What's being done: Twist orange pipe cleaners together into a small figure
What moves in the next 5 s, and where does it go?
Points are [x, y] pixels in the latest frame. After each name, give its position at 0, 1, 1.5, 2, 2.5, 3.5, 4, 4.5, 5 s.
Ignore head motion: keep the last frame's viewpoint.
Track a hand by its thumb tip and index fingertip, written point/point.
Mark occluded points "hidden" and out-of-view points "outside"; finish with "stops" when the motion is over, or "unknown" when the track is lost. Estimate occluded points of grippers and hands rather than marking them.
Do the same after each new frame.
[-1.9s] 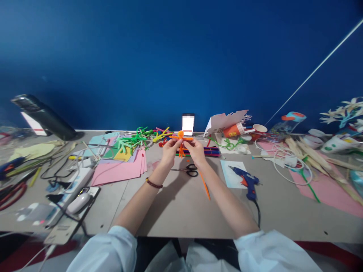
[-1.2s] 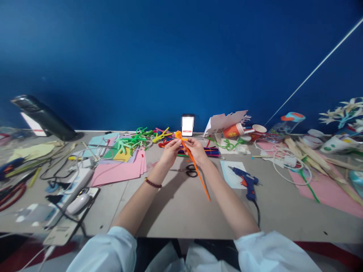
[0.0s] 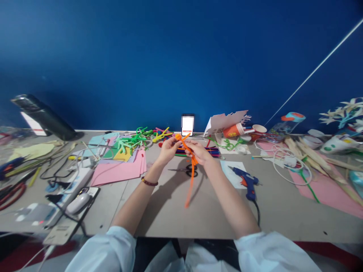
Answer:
orange pipe cleaner figure: [187, 147] [185, 146] [185, 144] [182, 141] [184, 146] [181, 139] [181, 143] [183, 151] [180, 141]
left hand: [183, 142]/[183, 141] [183, 141]/[184, 138] [181, 141]/[181, 138] [181, 142]/[180, 144] [181, 144]/[181, 142] [169, 132]/[174, 144] [179, 143]/[177, 146] [180, 148]/[177, 150] [168, 132]/[175, 140]
right hand: [183, 142]/[184, 143] [181, 142]/[183, 146] [184, 140]/[183, 142] [184, 143]/[182, 144] [182, 143]/[181, 145] [185, 141]/[183, 144] [182, 145]/[178, 145] [181, 147]/[181, 150] [182, 143]/[181, 147]

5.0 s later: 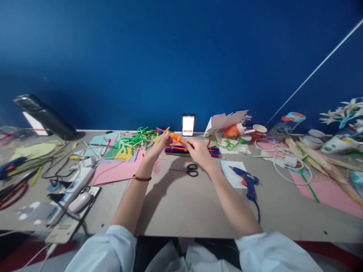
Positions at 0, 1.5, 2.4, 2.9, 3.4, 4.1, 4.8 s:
orange pipe cleaner figure: [181, 141] [185, 144] [180, 147] [182, 152] [178, 145] [180, 149] [182, 152]
left hand: [169, 132]/[176, 140] [171, 133]/[174, 138] [179, 146]/[175, 151] [180, 152]/[178, 153] [168, 130]/[173, 141] [181, 150]/[177, 154] [175, 141]/[177, 144]
right hand: [183, 143]/[181, 146] [185, 140]/[183, 144] [184, 146]/[180, 147] [180, 148]/[180, 154] [182, 145]/[180, 147] [183, 148]/[181, 150] [181, 148]/[180, 152]

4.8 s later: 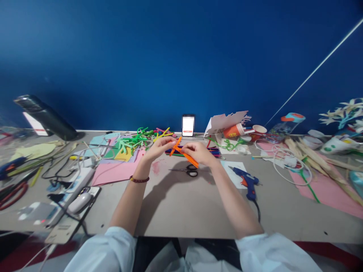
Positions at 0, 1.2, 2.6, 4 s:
left hand: [175, 142]/[177, 145] [182, 154]/[185, 138] unknown

